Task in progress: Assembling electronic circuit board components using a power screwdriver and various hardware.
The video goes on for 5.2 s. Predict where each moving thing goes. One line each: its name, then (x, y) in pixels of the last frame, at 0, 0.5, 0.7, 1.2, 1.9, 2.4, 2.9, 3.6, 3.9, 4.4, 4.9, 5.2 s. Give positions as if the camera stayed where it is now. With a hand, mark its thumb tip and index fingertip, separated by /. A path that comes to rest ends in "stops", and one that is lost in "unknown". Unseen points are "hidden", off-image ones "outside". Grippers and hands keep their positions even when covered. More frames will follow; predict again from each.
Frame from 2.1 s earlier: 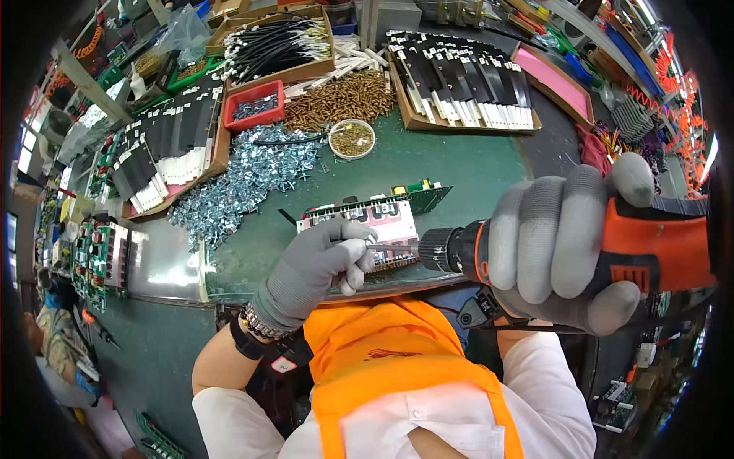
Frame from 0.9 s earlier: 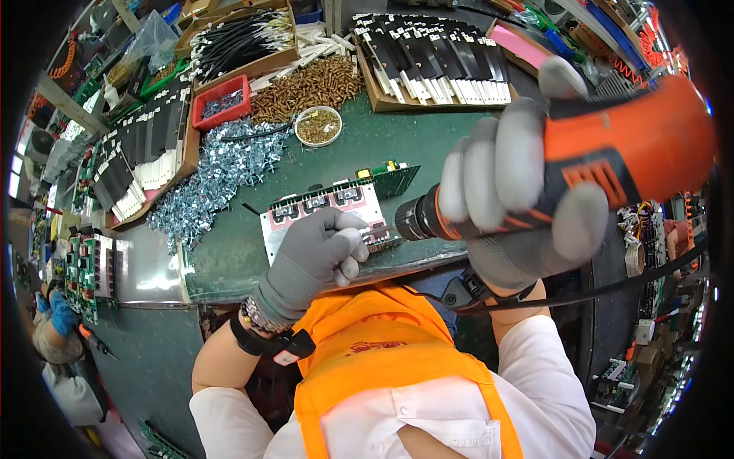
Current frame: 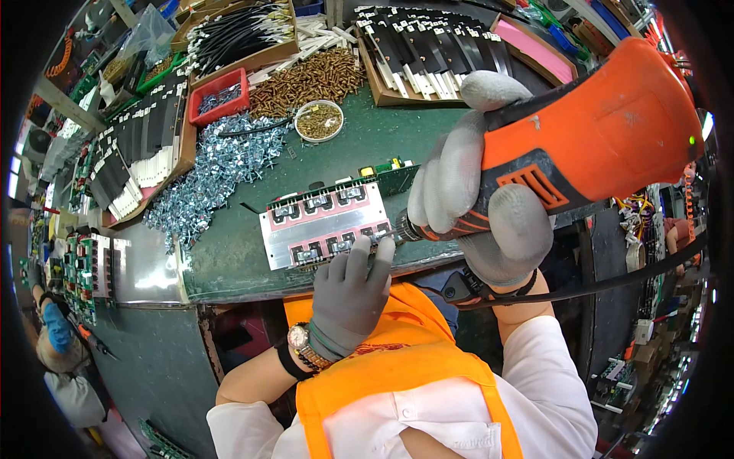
orange power screwdriver: (550, 158) (513, 193) (494, 205) (484, 217) (573, 159) (547, 128) (580, 105) (586, 107) (564, 90) (590, 133) (591, 139) (592, 141)
brass screw: hidden hidden hidden hidden hidden hidden hidden (363, 177) (368, 138) (408, 150) (401, 162) (405, 165)
left hand: (381, 275)/(386, 246) (391, 274)/(394, 248) (394, 271)/(395, 252) (400, 266)/(397, 255) (291, 101)/(299, 95) (316, 107)/(319, 106) (335, 103)/(342, 87) (354, 158)/(358, 153) (367, 140)/(378, 127) (314, 59)/(311, 50) (310, 54)/(309, 47) (317, 58)/(309, 55)
right hand: (503, 186)/(462, 73) (475, 286)/(444, 91) (450, 292)/(434, 116) (434, 285)/(432, 138) (572, 242)/(522, 82) (535, 169)/(502, 83) (610, 151)/(580, 48) (643, 160)/(613, 45) (612, 109)/(585, 42) (625, 155)/(606, 91) (625, 165)/(603, 88) (620, 162)/(599, 93)

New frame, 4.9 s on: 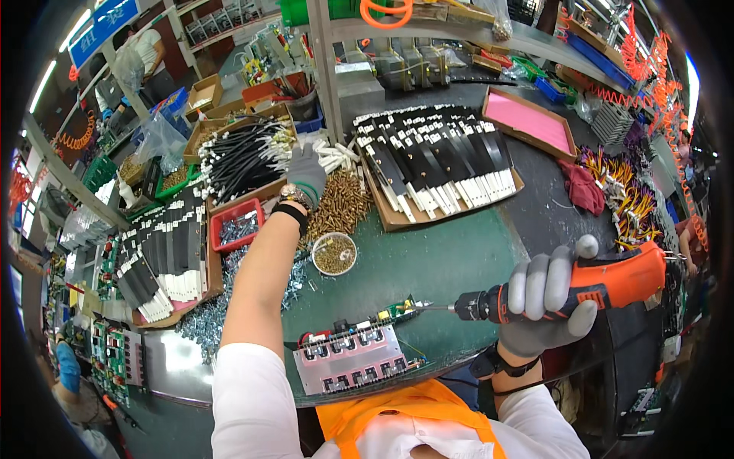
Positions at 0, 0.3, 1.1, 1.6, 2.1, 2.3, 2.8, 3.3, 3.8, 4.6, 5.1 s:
orange power screwdriver: (568, 291) (572, 283) (549, 322) (526, 341) (497, 365) (508, 345) (530, 333) (575, 321) (561, 345) (518, 305) (464, 308)
brass screw: (408, 306) (412, 306) (404, 346) (400, 348) stops
brass screw: hidden hidden hidden hidden hidden hidden hidden (386, 304) (380, 331) (377, 346) (351, 343)
left hand: (316, 175)/(314, 166) (323, 176)/(316, 171) (392, 312)/(389, 318) (394, 310)/(393, 311) (389, 301)/(392, 301) (349, 210)/(352, 205) (361, 228)/(358, 228) (377, 305)/(384, 293) (371, 332)/(384, 327) (377, 332)/(378, 290) (380, 326)/(390, 295)
right hand: (597, 310)/(586, 228) (596, 298)/(584, 223) (567, 353)/(555, 241) (510, 392)/(497, 296) (468, 419)/(439, 329) (482, 394)/(466, 299) (508, 385)/(496, 286) (621, 356)/(637, 244) (603, 379)/(627, 272) (515, 333)/(487, 234) (417, 349)/(408, 264)

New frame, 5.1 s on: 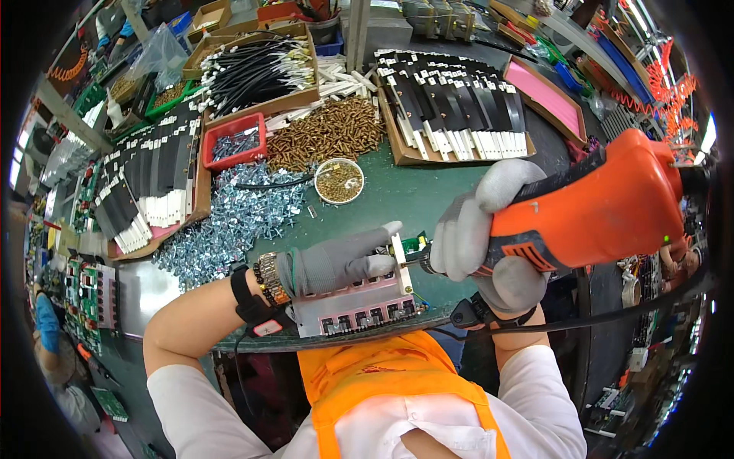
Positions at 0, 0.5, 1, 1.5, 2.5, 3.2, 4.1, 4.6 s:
orange power screwdriver: (548, 224) (544, 236) (552, 267) (531, 286) (534, 293) (455, 367) (253, 209) (259, 191)
long white strip with black insulating sheet: hidden hidden hidden hidden (151, 215) (291, 309) (298, 307) (295, 304)
brass screw: (404, 263) (403, 280) hidden hidden hidden hidden hidden hidden
left hand: (392, 261)/(399, 231) (394, 269)/(397, 228) (392, 258)/(395, 227) (173, 198)/(170, 191) (152, 221)/(146, 216) (299, 351)/(309, 335) (312, 340)/(318, 332) (309, 334)/(318, 329)
right hand: (500, 268)/(478, 174) (483, 300)/(479, 209) (502, 313)/(484, 227) (510, 329)/(496, 237) (511, 327)/(503, 233) (421, 405)/(355, 192) (214, 278)/(189, 209) (218, 250)/(199, 194)

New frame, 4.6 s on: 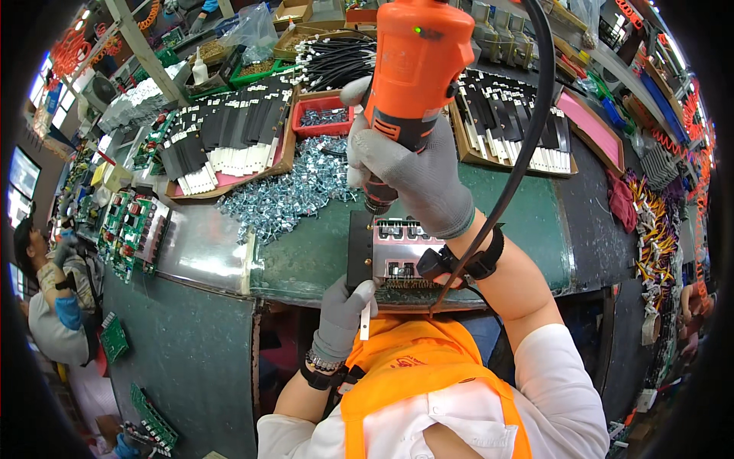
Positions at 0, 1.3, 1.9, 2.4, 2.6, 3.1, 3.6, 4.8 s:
orange power screwdriver: (404, 109) (420, 154) (420, 125) (574, 154) (573, 163) (526, 235) hidden (562, 225)
circuit board assembly with aluminium heatsink: (413, 249) (413, 249) (413, 249) (413, 249) (413, 249) (419, 252) (459, 219) (432, 259)
long white strip with black insulating sheet: (361, 255) (359, 260) (364, 257) (363, 257) (363, 257) (357, 254) (458, 287) (472, 288)
left hand: (369, 285)/(376, 284) (373, 288)/(376, 291) (372, 288)/(379, 290) (364, 281)/(352, 273) (400, 282)/(398, 220) (436, 287)/(458, 224) (384, 260)/(369, 182) (311, 199)/(315, 190)
right hand: (361, 141)/(349, 105) (344, 225)/(332, 154) (359, 165)/(350, 114) (481, 194)/(473, 109) (556, 199)/(555, 150) (520, 249)/(525, 217) (492, 274)/(508, 169) (547, 224)/(558, 207)

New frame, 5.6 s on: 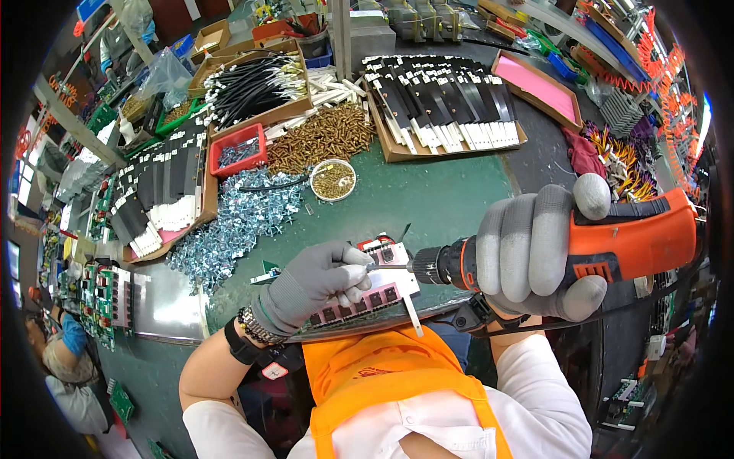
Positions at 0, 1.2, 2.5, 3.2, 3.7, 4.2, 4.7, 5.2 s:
orange power screwdriver: (568, 247) (495, 166) (454, 176) (418, 222) (397, 246) (376, 221) (384, 184) (292, 216)
small metal clamp with screw: (372, 266) (389, 247) (335, 252) hidden hidden hidden hidden hidden
small metal clamp with screw: hidden hidden (288, 219) (302, 268) (311, 282) (322, 281) (272, 272) (226, 272)
left hand: (360, 271)/(367, 267) (378, 317)/(370, 259) (284, 221)/(290, 211) (290, 259)/(301, 247) (300, 286)/(312, 282) (312, 284)/(316, 276) (331, 314)/(320, 262) (337, 334)/(316, 272)
right hand: (599, 300)/(601, 186) (425, 201)/(426, 128) (399, 212)/(407, 133) (482, 271)/(444, 105) (450, 303)/(415, 120) (383, 265)/(348, 100) (333, 225)/(331, 125) (282, 311)/(259, 157)

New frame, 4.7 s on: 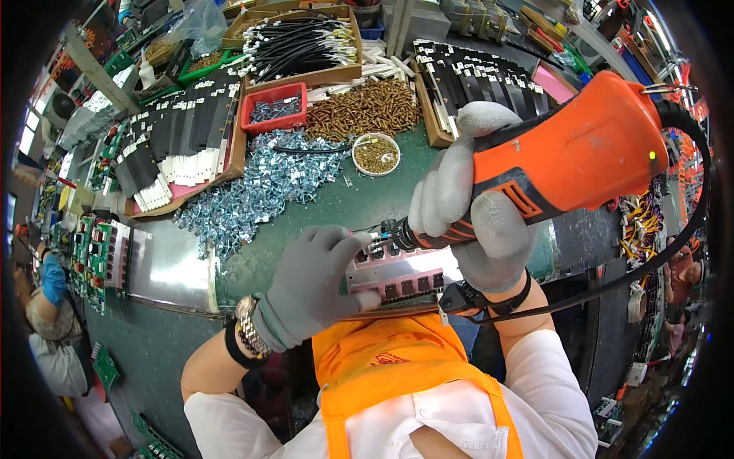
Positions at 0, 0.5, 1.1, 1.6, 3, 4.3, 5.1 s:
orange power screwdriver: (530, 172) (491, 186) (482, 179) (458, 193) (564, 330) (572, 365) (539, 294)
small metal clamp with screw: (374, 247) (340, 245) (334, 248) (314, 257) hidden hidden hidden
small metal clamp with screw: hidden hidden hidden hidden (294, 304) (367, 319) (369, 317)
left hand: (372, 295)/(367, 239) (370, 317)/(359, 249) (375, 316)/(363, 250) (374, 314)/(361, 247) (293, 313)/(299, 289) (356, 324)/(360, 314) (361, 323)/(361, 292)
right hand: (483, 203)/(463, 97) (461, 299)/(402, 106) (432, 255)/(391, 132) (411, 295)/(375, 152) (483, 388)/(493, 256) (561, 420)/(591, 357) (438, 342)/(430, 251)

